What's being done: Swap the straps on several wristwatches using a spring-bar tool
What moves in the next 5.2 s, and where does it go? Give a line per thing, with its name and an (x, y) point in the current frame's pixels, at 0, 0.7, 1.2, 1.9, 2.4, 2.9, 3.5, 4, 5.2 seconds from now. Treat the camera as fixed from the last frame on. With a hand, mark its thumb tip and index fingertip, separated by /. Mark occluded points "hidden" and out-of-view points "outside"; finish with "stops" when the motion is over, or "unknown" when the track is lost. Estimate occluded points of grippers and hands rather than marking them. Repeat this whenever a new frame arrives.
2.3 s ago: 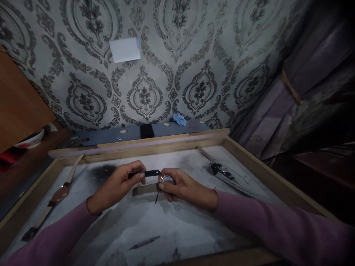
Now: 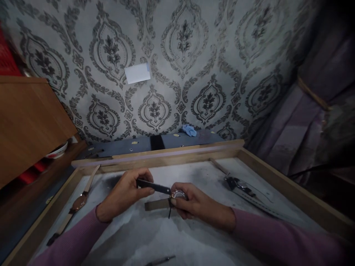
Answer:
flat black watch tool: (154, 187) (153, 185) (148, 181) (155, 189) (156, 192) (160, 196) (162, 199) stops
left hand: (153, 191)/(151, 187) (157, 182)/(148, 182) (155, 178)/(151, 187) (162, 193)/(158, 203) (159, 193)/(158, 201) (160, 195)/(159, 203) (157, 199)/(161, 209) stops

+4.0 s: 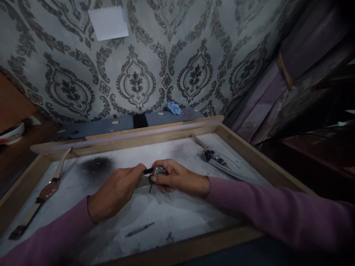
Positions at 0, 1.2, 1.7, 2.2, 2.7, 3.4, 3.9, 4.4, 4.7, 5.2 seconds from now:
flat black watch tool: (142, 174) (143, 175) (142, 174) (142, 174) (142, 174) (142, 174) (139, 167) (142, 172) stops
left hand: (138, 176)/(141, 184) (139, 175)/(143, 184) (140, 174)/(141, 183) (140, 175)/(141, 184) (151, 176)/(145, 182) (151, 176)/(147, 184) (141, 167)/(140, 177) (142, 174)/(139, 185) stops

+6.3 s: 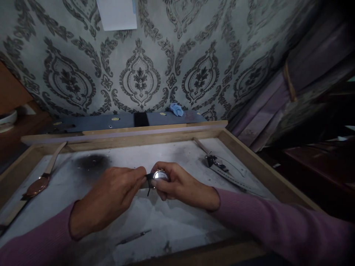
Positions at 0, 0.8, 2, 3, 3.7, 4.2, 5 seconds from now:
right hand: (151, 182)/(153, 181) (150, 182)/(153, 182) (145, 182)/(155, 178) (147, 179)/(155, 174) (148, 177)/(154, 171) (148, 179)/(155, 174) (149, 178)/(156, 175)

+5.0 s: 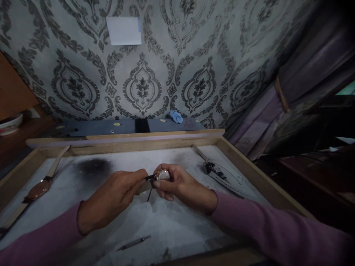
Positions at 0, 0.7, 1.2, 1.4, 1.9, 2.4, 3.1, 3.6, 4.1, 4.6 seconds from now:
left hand: (144, 180)/(142, 194) (131, 182)/(142, 191) (136, 182)/(138, 194) (136, 183)/(139, 194) (138, 183)/(139, 195) (139, 183)/(140, 195) (151, 200)/(145, 192) (148, 188)/(144, 193) (147, 188)/(143, 195) (146, 191)/(143, 196)

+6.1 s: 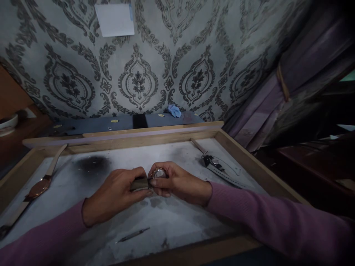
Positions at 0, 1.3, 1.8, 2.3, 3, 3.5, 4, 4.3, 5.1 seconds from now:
left hand: (151, 190)/(144, 190) (152, 186)/(153, 190) (152, 189)/(154, 190) (154, 187)/(155, 192) (155, 185)/(157, 192) (153, 185)/(156, 191) (153, 185)/(154, 190) (153, 186)/(154, 191) (152, 187)/(151, 193)
right hand: (147, 183)/(152, 180) (149, 171)/(150, 177) (150, 170)/(152, 178) (149, 173)/(151, 179) (149, 174)/(152, 178) (149, 176)/(151, 179) (150, 177)/(149, 177) (151, 180)/(150, 186) (151, 180)/(150, 181)

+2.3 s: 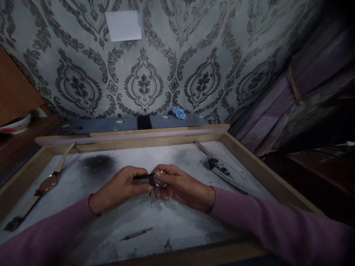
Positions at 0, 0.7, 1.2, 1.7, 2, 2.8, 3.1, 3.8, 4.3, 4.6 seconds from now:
left hand: (157, 188)/(158, 192) (159, 185)/(160, 193) (157, 185)/(160, 191) (157, 185)/(158, 191) (157, 186)/(158, 192) (156, 187)/(155, 193) (154, 185)/(153, 191) (155, 181)/(157, 186) (155, 180)/(158, 183) (155, 181)/(157, 186)
right hand: (154, 173)/(155, 179) (153, 174)/(156, 179) (153, 176)/(155, 180) (154, 177)/(153, 178) (155, 181)/(154, 186) (155, 180)/(154, 182) (155, 178)/(152, 180) (156, 176)/(151, 174) stops

